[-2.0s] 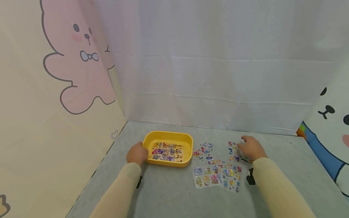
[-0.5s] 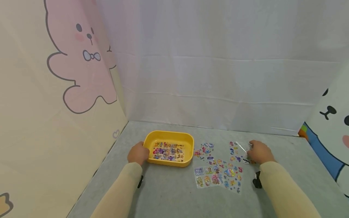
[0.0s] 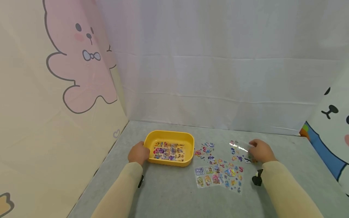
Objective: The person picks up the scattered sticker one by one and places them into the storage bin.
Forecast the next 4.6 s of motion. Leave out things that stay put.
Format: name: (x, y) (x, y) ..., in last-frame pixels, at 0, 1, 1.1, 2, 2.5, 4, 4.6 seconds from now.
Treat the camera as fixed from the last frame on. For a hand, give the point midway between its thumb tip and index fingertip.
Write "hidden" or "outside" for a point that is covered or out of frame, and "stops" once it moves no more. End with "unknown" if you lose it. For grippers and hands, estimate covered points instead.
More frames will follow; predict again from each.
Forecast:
clear sticker sheet with small purple and blue cartoons: (241, 152) (242, 152) (242, 152) (241, 153) (235, 149) (196, 143) (184, 143)
right hand: (250, 147) (246, 148) (246, 149) (249, 146) (244, 144) (203, 138) (193, 136)

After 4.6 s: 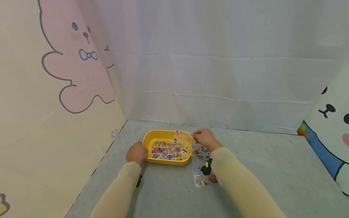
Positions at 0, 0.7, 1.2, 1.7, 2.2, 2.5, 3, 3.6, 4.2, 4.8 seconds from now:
clear sticker sheet with small purple and blue cartoons: (182, 143) (174, 146) (171, 148) (169, 150) stops
right hand: (191, 135) (181, 137) (180, 140) (185, 140) (194, 139) (197, 138) (205, 137) (210, 147) stops

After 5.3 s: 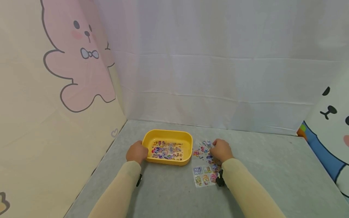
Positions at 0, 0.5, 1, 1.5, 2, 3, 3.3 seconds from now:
clear sticker sheet with pink and blue cartoons: (203, 151) (203, 150) (205, 149) (210, 149) (211, 146) (209, 140) (203, 141)
right hand: (212, 148) (211, 148) (211, 144) (217, 143) (218, 139) (215, 130) (207, 130)

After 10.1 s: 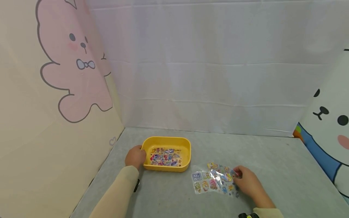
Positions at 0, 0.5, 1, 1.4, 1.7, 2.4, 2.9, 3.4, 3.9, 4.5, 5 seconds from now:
clear sticker sheet with yellow and blue cartoons: (227, 179) (226, 176) (225, 171) (226, 165) (228, 159) (220, 153) (206, 149) (195, 149) (181, 150) (173, 152) (172, 155)
right hand: (233, 176) (234, 172) (236, 167) (240, 160) (244, 155) (235, 149) (219, 143) (204, 140) (191, 137) (180, 139) (179, 146)

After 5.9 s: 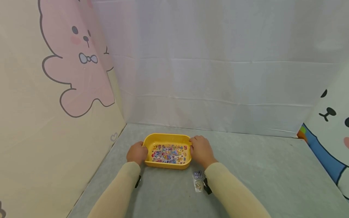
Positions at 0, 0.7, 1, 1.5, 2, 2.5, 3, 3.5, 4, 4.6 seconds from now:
sticker sheet with rectangular picture panels: (198, 180) (198, 180) (198, 180) (198, 180) (206, 175) (206, 174) (206, 176) (206, 174) (213, 174) (211, 171)
right hand: (190, 144) (198, 153) (203, 159) (211, 165) (210, 167) (210, 167) (209, 167) (210, 166) (214, 165) (217, 159)

